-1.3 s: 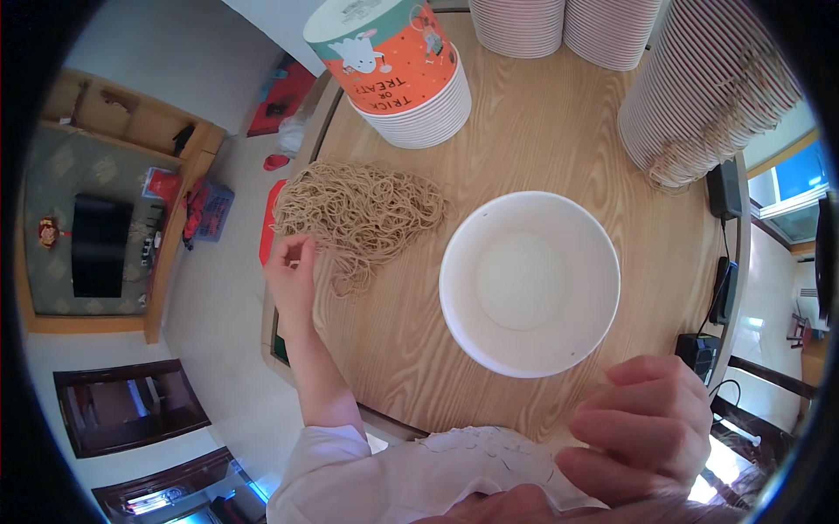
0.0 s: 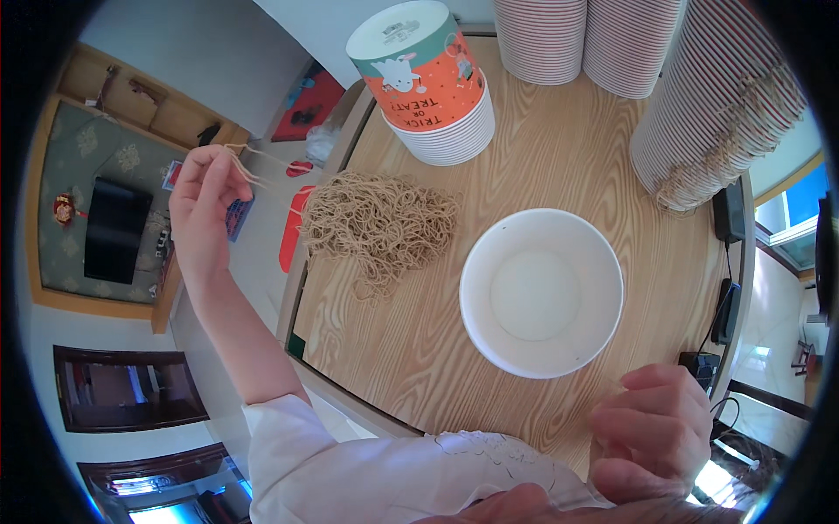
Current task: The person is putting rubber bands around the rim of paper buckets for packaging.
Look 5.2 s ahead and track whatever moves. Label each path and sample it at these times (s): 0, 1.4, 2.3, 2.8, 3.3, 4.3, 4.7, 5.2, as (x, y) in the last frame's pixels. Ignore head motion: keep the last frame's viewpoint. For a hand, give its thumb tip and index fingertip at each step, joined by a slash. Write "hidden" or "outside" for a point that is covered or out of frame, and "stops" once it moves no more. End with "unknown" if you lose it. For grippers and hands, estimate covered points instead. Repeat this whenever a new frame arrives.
piece of tan twine: (246, 165) hidden hidden (534, 246) (580, 258) stops
left hand: (222, 154)/(230, 153) (388, 235)/(383, 229) (443, 221)/(434, 213) (543, 257)/(541, 244) (593, 269)/(588, 254) (600, 269)/(602, 258) stops
right hand: (555, 466)/(585, 461) (595, 488)/(625, 459) (600, 291)/(598, 258) (619, 318)/(627, 298) (619, 274)/(621, 251) (616, 275)/(630, 242) (620, 273)/(629, 254) (621, 272)/(630, 259)

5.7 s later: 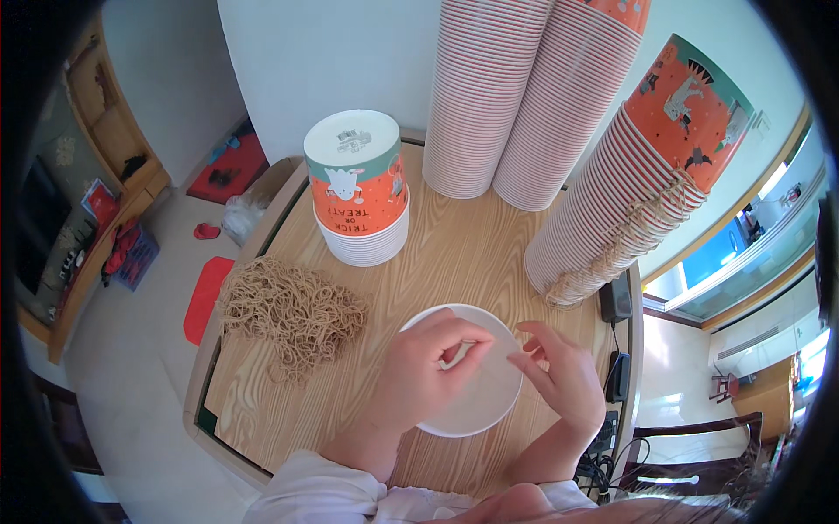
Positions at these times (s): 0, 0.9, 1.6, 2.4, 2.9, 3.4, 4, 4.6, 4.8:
orange Halloween paper bucket with white inside: (461, 372) (451, 335) (421, 334) (418, 336) (416, 337) (414, 338) (493, 320) (467, 327) (444, 339)
piece of tan twine: (469, 345) (467, 338) (471, 332) (475, 332) (472, 330) (470, 331) (485, 331) (499, 335) (489, 352)
left hand: (488, 350)/(487, 343) (480, 344)/(473, 337) (489, 331)/(484, 328) (492, 330)/(488, 325) (486, 329)/(486, 319) (487, 326)/(488, 316) (477, 322)/(476, 329) (493, 337)/(487, 345) (499, 352)/(493, 346)
right hand: (521, 355)/(529, 337) (517, 348)/(529, 300) (509, 352)/(517, 312) (510, 360)/(525, 302) (509, 359)/(527, 299) (504, 360)/(519, 305) (483, 372)/(491, 331) (506, 348)/(514, 341) (514, 346)/(520, 338)

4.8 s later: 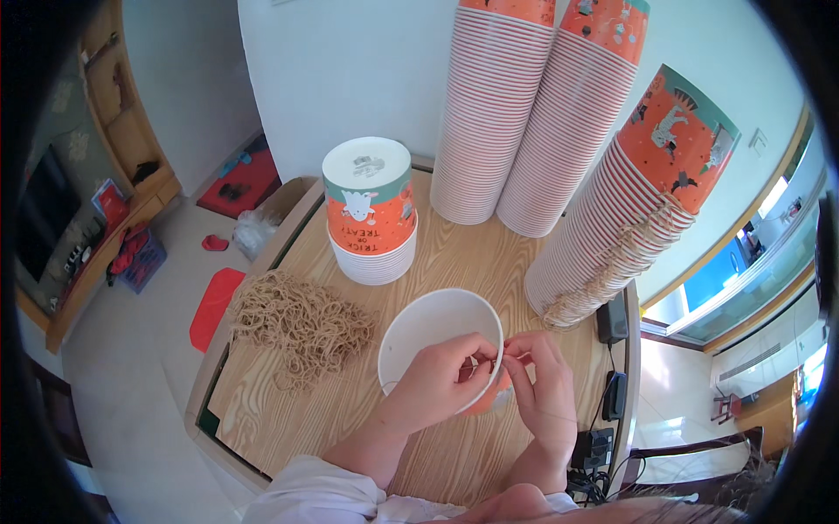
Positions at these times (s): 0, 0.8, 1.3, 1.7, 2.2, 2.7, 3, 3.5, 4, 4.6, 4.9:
orange Halloween paper bucket with white inside: (443, 348) (463, 445) (479, 441) (491, 435) stops
piece of tan twine: (485, 364) (483, 381) (486, 376) (488, 375) (491, 380) (496, 373) (496, 374) (492, 372) (494, 374) (499, 368) (498, 376)
left hand: (495, 364)/(489, 359) (482, 390)/(462, 382) (493, 375)/(480, 377) (491, 365)/(494, 375) (500, 365)/(501, 375) (494, 360)/(496, 371) (495, 359)/(498, 371) (494, 354)/(497, 369) (495, 355)/(499, 369) (470, 347)/(456, 364) (481, 376)/(495, 373)
right hand: (508, 359)/(514, 351) (499, 370)/(503, 367) (493, 358)/(494, 353) (495, 358)/(489, 355) (505, 357)/(494, 358) (519, 341)/(498, 344) (506, 350)/(499, 355) (523, 342)/(495, 337) (508, 345)/(500, 352) (515, 335)/(505, 354) (512, 338)/(503, 355)

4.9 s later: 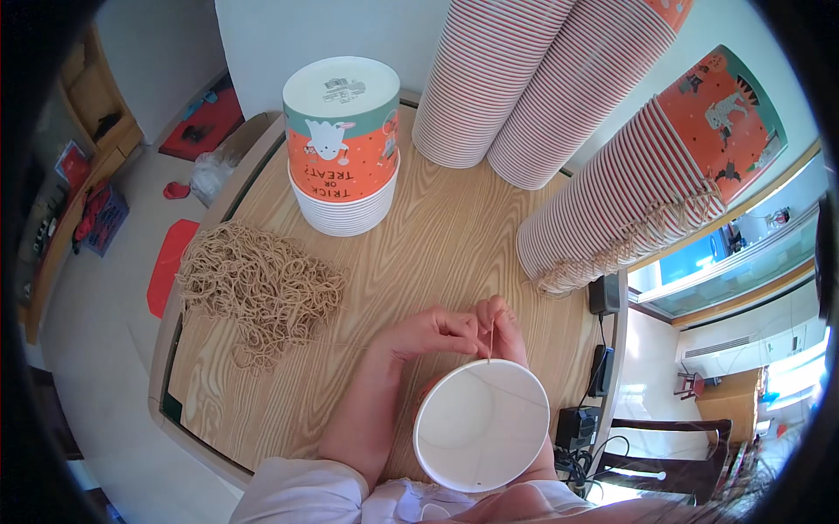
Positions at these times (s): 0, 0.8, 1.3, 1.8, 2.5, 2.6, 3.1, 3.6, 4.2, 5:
orange Halloween paper bucket with white inside: (481, 424) (480, 404) (478, 407) (476, 416) (476, 416) (476, 415) (478, 414) stops
piece of tan twine: (490, 351) (488, 334) (483, 326) (487, 336) (491, 328) (489, 329) (489, 330) (494, 345) (500, 326) (503, 328)
left hand: (472, 353)/(488, 348) (479, 321)/(477, 331) (471, 304)/(476, 315) (476, 302)/(481, 318) (476, 316)/(481, 315) (475, 315)/(479, 313) (472, 318)/(478, 315) (484, 330)/(489, 324) (477, 305)/(483, 308) (482, 321)/(487, 322)
right hand: (506, 307)/(494, 324) (486, 316)/(492, 324) (481, 311)/(487, 308) (479, 330)/(485, 320) (502, 317)/(494, 303) (506, 321)/(498, 306) (518, 325)/(501, 341) (505, 327)/(492, 339) (509, 318)/(497, 324) unknown

